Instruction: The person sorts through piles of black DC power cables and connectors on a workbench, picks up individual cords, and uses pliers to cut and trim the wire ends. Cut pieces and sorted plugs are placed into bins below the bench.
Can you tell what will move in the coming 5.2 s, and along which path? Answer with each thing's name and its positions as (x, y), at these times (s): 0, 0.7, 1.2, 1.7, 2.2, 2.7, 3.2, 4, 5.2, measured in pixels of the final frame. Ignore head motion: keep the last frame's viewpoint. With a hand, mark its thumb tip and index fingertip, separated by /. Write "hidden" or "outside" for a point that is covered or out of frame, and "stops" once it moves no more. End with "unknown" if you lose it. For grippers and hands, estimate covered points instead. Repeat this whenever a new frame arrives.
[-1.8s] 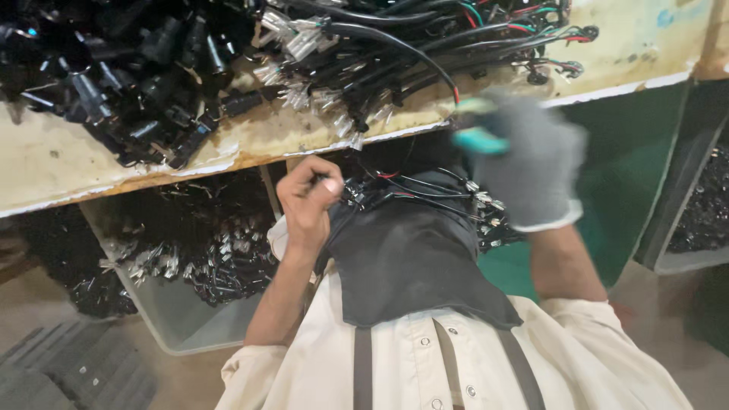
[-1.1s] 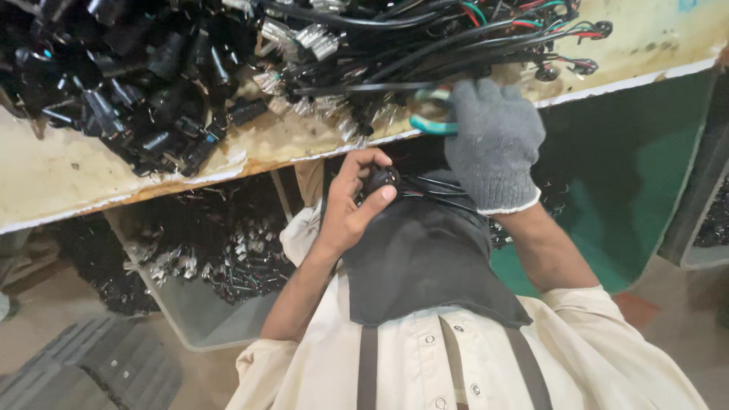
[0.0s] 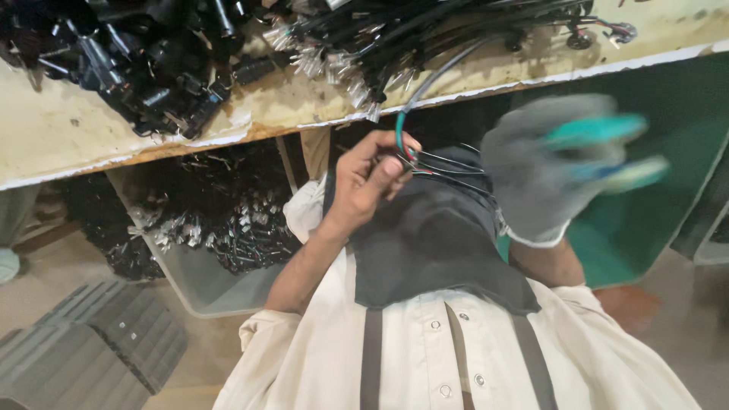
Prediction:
teal-handled pliers: (581, 154) (594, 160) (667, 31) (623, 22) (474, 67) outside (539, 35) (403, 126) (399, 183)
black cable with colored wires: (439, 74) (453, 81) (450, 178) hidden hidden hidden hidden hidden hidden
black cylindrical connector: (395, 163) (419, 183) hidden hidden hidden hidden hidden hidden hidden
black cable with colored wires: hidden hidden hidden hidden hidden hidden (490, 74) (400, 34) (400, 34)
black cylindrical connector: (253, 68) (253, 68) (253, 68) (250, 66) (262, 66) (258, 66) (328, 141) (337, 96) (354, 143)
bundle of black cables: (421, 32) (421, 32) (421, 32) (421, 32) (434, 6) outside outside stops
left hand: (397, 163)/(410, 146) (416, 196)/(420, 171) (380, 170)/(404, 138) (246, 84)/(223, 52) (274, 82)/(247, 59) (274, 80)/(238, 67) (347, 143)/(350, 135) (348, 93)/(339, 87) (337, 131)/(350, 133)
right hand: (505, 130)/(509, 104) (502, 152)/(501, 154) (647, 32)/(667, 17) (636, 12)/(651, 11) (466, 61)/(519, 7) outside (524, 34)/outside (420, 131)/(404, 67) (386, 156)/(392, 139)

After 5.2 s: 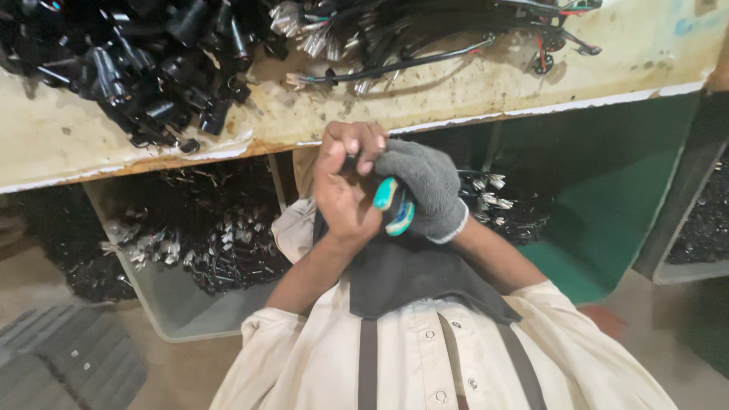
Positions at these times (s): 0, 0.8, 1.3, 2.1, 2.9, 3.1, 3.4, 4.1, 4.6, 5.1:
teal-handled pliers: (393, 203) (458, 99) (448, 170) (572, 74) (636, 152) (647, 166) (497, 194) (563, 169) (551, 96) (569, 85)
black cable with colored wires: (393, 67) (385, 97) (356, 106) (435, 193) hidden hidden hidden hidden hidden hidden
black cylindrical connector: (353, 163) (401, 169) (390, 167) hidden hidden hidden hidden hidden hidden hidden
black cable with colored wires: hidden hidden hidden hidden (514, 31) (528, 51) (478, 94) (399, 105) (436, 183) hidden
black cylindrical connector: hidden hidden hidden hidden hidden hidden (400, 166) (407, 197) hidden hidden
left hand: (339, 150)/(350, 154) (404, 180)/(417, 152) (402, 170)/(404, 156) (380, 193)/(390, 152) unknown
right hand: (381, 177)/(388, 161) (457, 100)/(466, 66) (438, 149)/(445, 146) (564, 76)/(581, 53) (576, 88)/(588, 78) (556, 112)/(559, 105) (435, 193)/(454, 179) (471, 171)/(457, 157) (553, 91)/(569, 86) (564, 96)/(576, 65)

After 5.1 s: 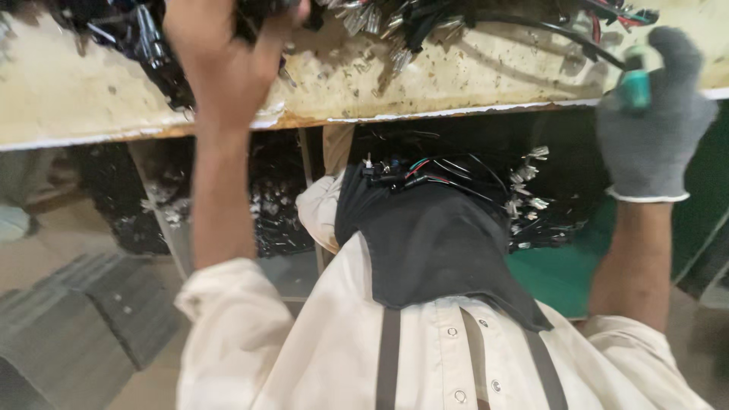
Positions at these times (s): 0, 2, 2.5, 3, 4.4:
teal-handled pliers: (636, 80) (565, 97) (573, 83) (575, 83) (605, 180)
black cable with colored wires: (547, 28) (539, 30) (563, 29) (563, 21) (476, 95)
right hand: (628, 92)/(648, 57) (559, 90)/(574, 80) (578, 74)/(598, 40) (574, 71)/(590, 48) (507, 175)/(538, 143)

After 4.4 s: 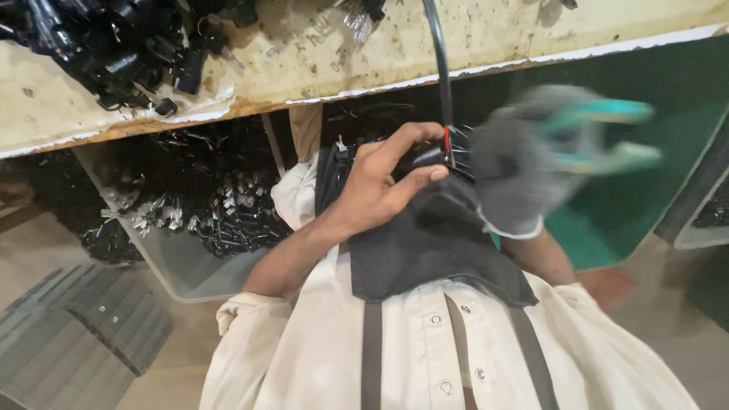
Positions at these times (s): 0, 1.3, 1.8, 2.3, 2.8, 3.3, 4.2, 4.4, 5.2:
teal-handled pliers: (581, 139) (483, 9) (427, 42) outside (440, 179) (606, 121) (469, 98) (509, 86) (531, 125)
black cable with colored wires: hidden outside outside outside (332, 93) (336, 104) hidden hidden hidden
black cylindrical connector: hidden outside (262, 33) (376, 111) (390, 142) (406, 154) hidden hidden hidden
black cable with colored wires: hidden outside outside outside outside outside (303, 33) outside (375, 46)
black cylindrical connector: hidden hidden hidden hidden hidden hidden hidden (257, 110) (397, 132)
left hand: (442, 174)/(439, 136) outside (310, 37)/(255, 1) (386, 122)/(392, 93) (399, 126)/(418, 115) (408, 151)/(427, 135) (379, 69)/(375, 35) (271, 66)/(229, 30) (414, 150)/(420, 115)
right hand: (480, 143)/(509, 105) (466, 20)/(493, 0) (438, 46)/(456, 26) (463, 19)/(466, 16) (433, 152)/(419, 134) (512, 115)/(500, 124) (420, 97)/(419, 88) (495, 58)/(503, 44) (514, 95)/(513, 77)

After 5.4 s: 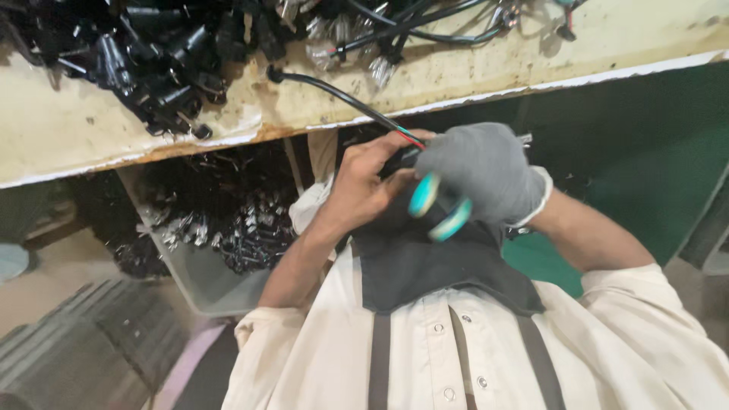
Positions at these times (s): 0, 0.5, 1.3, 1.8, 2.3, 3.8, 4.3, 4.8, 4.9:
teal-handled pliers: (439, 205) (602, 147) (483, 86) (508, 73) (551, 85) (548, 62) (455, 84) (465, 86) (476, 83)
black cable with colored wires: (347, 100) (364, 111) hidden hidden hidden hidden hidden hidden hidden
black cylindrical connector: (401, 162) (410, 186) hidden hidden hidden hidden hidden hidden hidden
black cable with colored wires: (421, 34) (421, 34) (421, 34) (429, 40) (431, 59) (365, 132) (439, 173) stops
black cylindrical connector: hidden hidden (273, 47) (399, 149) (413, 154) (421, 184) (387, 195) stops
black cable with colored wires: hidden hidden (415, 26) (415, 26) (415, 26) (415, 26) (362, 59) (385, 57) (397, 53)
left hand: (421, 173)/(421, 137) (431, 207)/(425, 158) (295, 79)/(283, 45) (405, 161)/(415, 154) (420, 164)/(435, 134) (434, 203)/(429, 152) unknown
right hand: (436, 169)/(435, 164) (467, 146)/(473, 135) (497, 77)/(489, 55) (517, 78)/(528, 56) (485, 104)/(496, 98) (456, 100)/(469, 88) (458, 80)/(474, 72) (463, 81)/(483, 57) (471, 74)/(480, 66)

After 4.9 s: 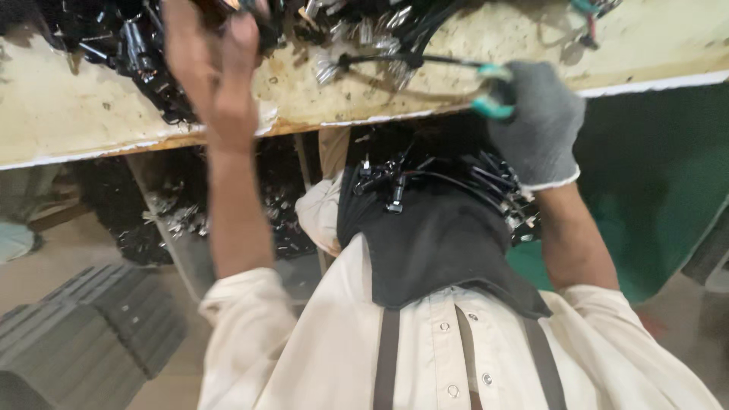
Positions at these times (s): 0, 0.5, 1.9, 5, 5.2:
teal-handled pliers: (494, 92) (465, 182) (582, 35) (499, 41) (462, 107)
black cable with colored wires: (421, 58) (362, 125) (456, 185) hidden hidden
black cylindrical connector: (253, 17) (410, 166) hidden hidden hidden
left hand: (256, 40)/outside (431, 161)/(438, 139) (401, 182)/(414, 140) outside (262, 11)/outside
right hand: (490, 83)/(500, 76) (438, 177)/(436, 142) (599, 48)/(597, 21) (467, 46)/outside (444, 126)/(476, 84)

